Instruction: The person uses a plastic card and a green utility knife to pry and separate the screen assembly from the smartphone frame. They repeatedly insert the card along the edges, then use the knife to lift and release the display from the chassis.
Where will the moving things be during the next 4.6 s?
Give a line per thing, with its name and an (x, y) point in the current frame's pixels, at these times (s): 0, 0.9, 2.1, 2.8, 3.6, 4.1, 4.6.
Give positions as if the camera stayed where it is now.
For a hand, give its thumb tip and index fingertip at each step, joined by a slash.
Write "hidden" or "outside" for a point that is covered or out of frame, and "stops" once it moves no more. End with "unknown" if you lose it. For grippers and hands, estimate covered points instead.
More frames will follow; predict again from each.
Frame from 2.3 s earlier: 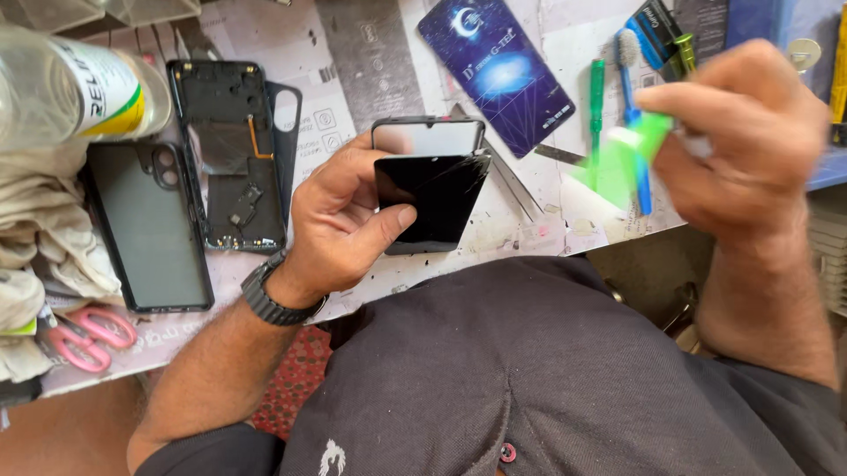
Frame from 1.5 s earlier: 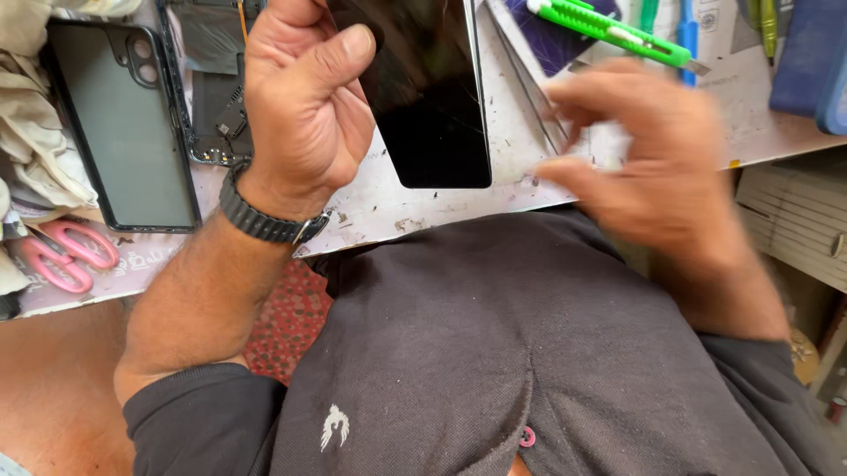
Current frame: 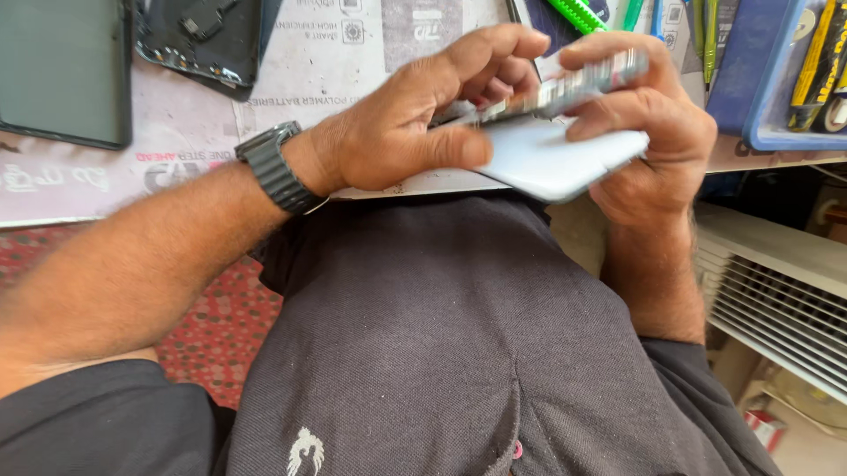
green utility knife: (577, 13) (577, 13) (577, 13) (577, 13) (605, 23) (759, 56) (640, 160)
smartphone frame with circuit board: (549, 93) (516, 78) (482, 41) (489, 21) (478, 27) (466, 80) (471, 82)
cracked phone screen assembly: (556, 159) (515, 187) (520, 206) (492, 110) (473, 109) (475, 146) (481, 141)
left hand: (474, 158)/(528, 47) (486, 149)/(534, 48) (429, 75)/(503, 25) (487, 67)/outside (452, 133)/(474, 88) (438, 166)/(471, 138) (445, 163)/(485, 122)
right hand: (568, 144)/(572, 132) (510, 197)/(520, 164) (521, 235)/(521, 189) (492, 139)/(510, 111) (612, 63)/(631, 26) (676, 27)/outside (590, 102)/(623, 64)

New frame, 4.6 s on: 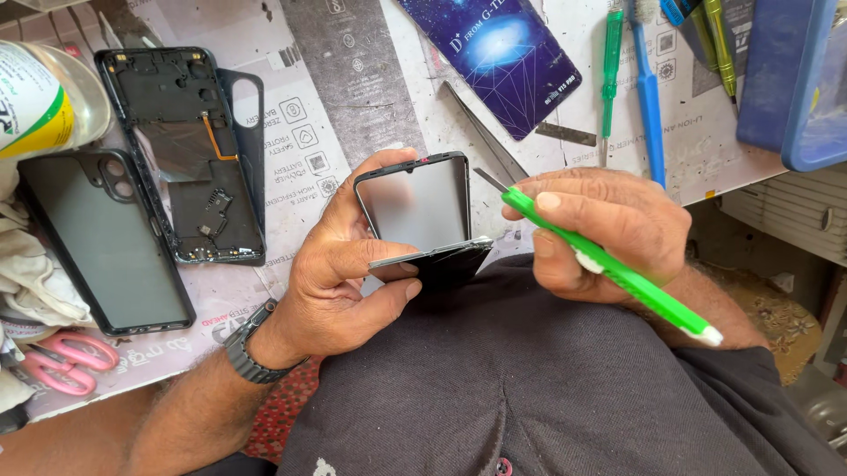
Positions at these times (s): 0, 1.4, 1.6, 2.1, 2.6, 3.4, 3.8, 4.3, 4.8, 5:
green utility knife: (602, 260) (568, 308) (565, 332) (584, 294) (580, 275) (571, 279) (570, 288) (555, 296) (531, 307) (529, 302)
smartphone frame with circuit board: (416, 210) (419, 252) (418, 239) (407, 245) (416, 241) (410, 245) (407, 252) stops
cracked phone screen assembly: (437, 263) (441, 304) (435, 307) (439, 317) (458, 312) (452, 306) (452, 319) (449, 320) (457, 338) (455, 342)
left hand: (413, 282)/(428, 257) (404, 298)/(354, 156) (430, 293)/(438, 172) (437, 307)/(448, 188) (455, 308)/(456, 177) (450, 307)/(451, 181) (447, 321)/(455, 201) (443, 326)/(450, 185) (442, 350)/(451, 185) (439, 353)/(445, 190)
right hand: (537, 207)/(544, 189) (501, 263)/(517, 249) (499, 292)/(514, 283) (510, 244)/(526, 225) (507, 233)/(517, 210) (491, 222)/(503, 209) (490, 235)/(505, 215) (481, 234)/(496, 221) (477, 235)/(486, 242) (475, 234)/(485, 244)

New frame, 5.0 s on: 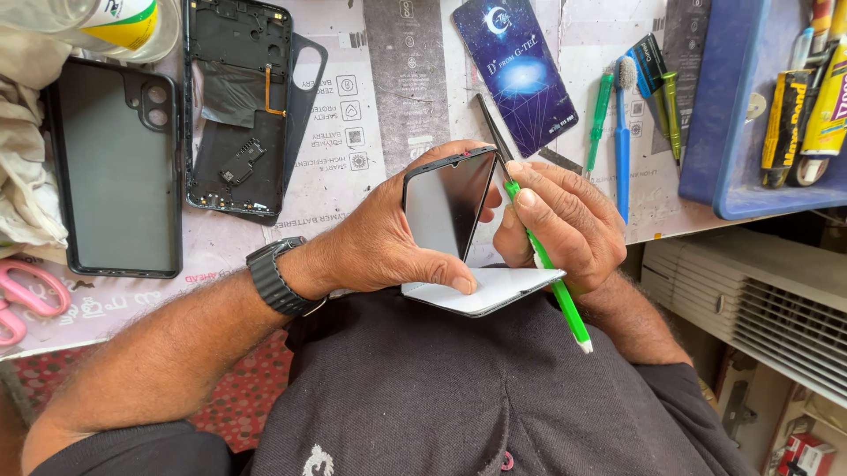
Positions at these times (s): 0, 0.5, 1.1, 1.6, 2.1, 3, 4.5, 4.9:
green utility knife: (547, 262) (554, 262) (574, 259) (604, 231) (586, 252) (634, 182) (652, 168) (647, 139)
smartphone frame with circuit board: (447, 209) (447, 209) (447, 209) (447, 214) (445, 214) (452, 216) (455, 224) (455, 212)
cracked phone screen assembly: (482, 290) (482, 285) (473, 278) (459, 281) (456, 279) (457, 280) (455, 280) (449, 256)
left hand: (468, 297)/(489, 158) (468, 285)/(490, 157) (472, 279)/(493, 161) (469, 271)/(494, 171) (468, 266)/(492, 172) (471, 268)/(493, 178) (469, 263)/(497, 184) (424, 222)/(502, 197)
right hand: (508, 199)/(531, 195) (506, 195)/(522, 189) (506, 212)/(532, 193) (506, 191)/(513, 182) (497, 210)/(496, 202) (519, 197)/(513, 178) (522, 198)/(515, 186) (538, 203)/(534, 187)

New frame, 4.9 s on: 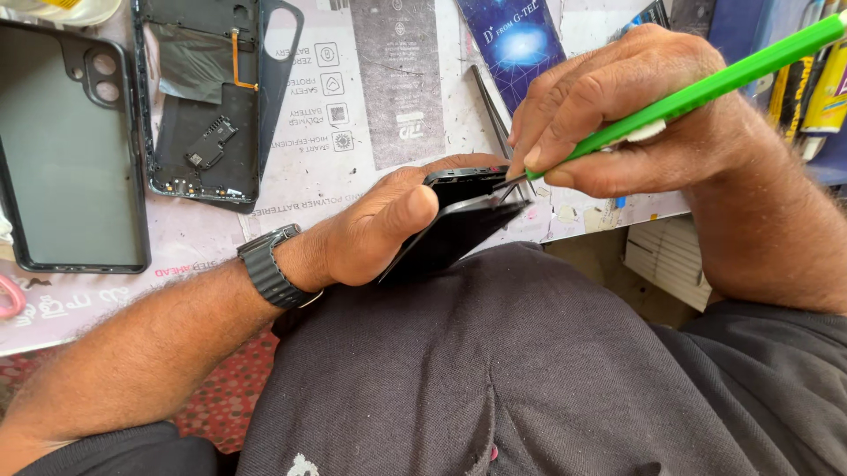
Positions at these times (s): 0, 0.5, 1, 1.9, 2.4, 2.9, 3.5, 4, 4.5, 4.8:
green utility knife: (675, 106) (687, 139) (622, 85) (548, 118) stops
smartphone frame with circuit board: (459, 189) (462, 191) (448, 198) (442, 182) (436, 203) (452, 201) (447, 202) (452, 202) (458, 167) (441, 173)
cracked phone screen assembly: (453, 238) (462, 244) (464, 259) (456, 272) (458, 305) (477, 290) (471, 307) (477, 316) (526, 240) (514, 251)
left hand: (428, 201)/(507, 172) (465, 214)/(506, 174) (461, 252)/(500, 161) (412, 228)/(476, 157) (385, 255)/(452, 152) (401, 278)/(457, 152) (405, 278)/(459, 164) (424, 281)/(476, 180) (388, 229)/(476, 174) (372, 229)/(469, 174)
right hand: (552, 178)/(549, 161) (576, 206)/(561, 182) (608, 162)/(630, 110) (475, 280)/(474, 248) (471, 283)/(472, 247) (470, 264)/(456, 228) (470, 249)/(463, 219) (471, 240)/(470, 217) (470, 230)/(474, 211) (461, 239)/(464, 225)

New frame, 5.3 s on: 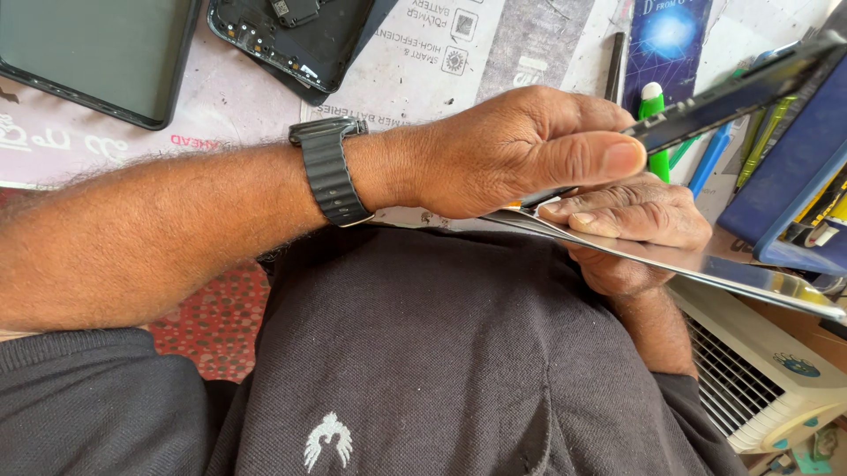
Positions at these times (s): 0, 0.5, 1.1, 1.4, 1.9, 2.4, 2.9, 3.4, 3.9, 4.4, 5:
smartphone frame with circuit board: (688, 119) (680, 113) (676, 140) (661, 124) (661, 91) (646, 91) (639, 93) (640, 84) (641, 95) (640, 88) (628, 81)
cracked phone screen assembly: (675, 262) (667, 255) (647, 247) (595, 220) (703, 169) (720, 194) (715, 192) (722, 190) (717, 213) (721, 212) (768, 149)
left hand: (612, 161)/(648, 170) (622, 154)/(607, 193) (639, 174)/(609, 189) (635, 163)/(606, 164) (644, 138)/(604, 147) (637, 137)/(587, 158) (635, 139)/(590, 167) (627, 131)/(587, 164) (628, 137)/(576, 171) (627, 132)/(563, 177) (601, 124)/(576, 161)
right hand: (567, 223)/(572, 215) (562, 228)/(573, 218) (783, 375)/(648, 231) (675, 343)/(624, 205) (554, 236)/(549, 195) (513, 210)/(514, 187) (524, 207)/(516, 199) (512, 207)/(513, 192) (503, 205)/(518, 214) (510, 200)/(515, 209) (540, 191)/(519, 181)

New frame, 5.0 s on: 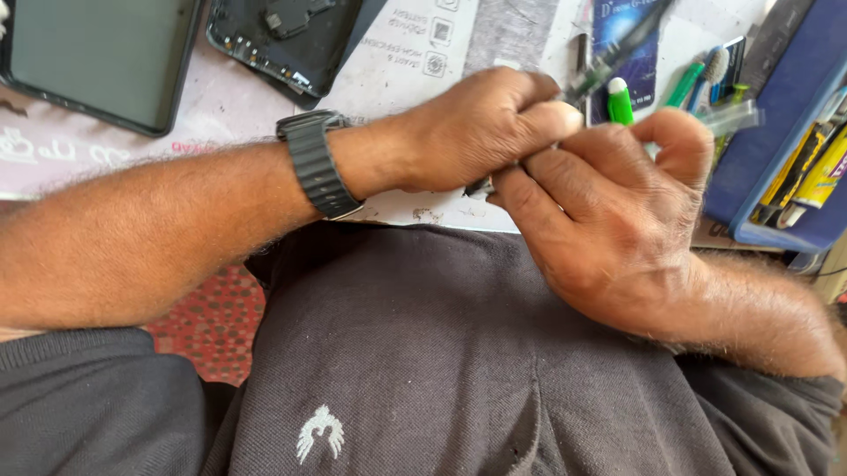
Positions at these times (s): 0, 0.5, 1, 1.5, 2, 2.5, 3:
smartphone frame with circuit board: (593, 73) (567, 74) (607, 55) (604, 147) (624, 180) (617, 195) (599, 104)
cracked phone screen assembly: (721, 122) (568, 82) (610, 68) (592, 271) (586, 285) (598, 294) (592, 267)
left hand: (571, 113)/(554, 152) (531, 25)/(576, 66) (572, 69)/(606, 65) (611, 172)/(673, 116) (611, 209)/(699, 131) (616, 213)/(715, 134) (637, 145)/(666, 92)
right hand: (519, 176)/(498, 167) (591, 185)/(683, 106) (588, 182)/(668, 100) (586, 181)/(611, 172) (550, 180)/(590, 168) (565, 182)/(612, 154) (565, 178)/(604, 170)

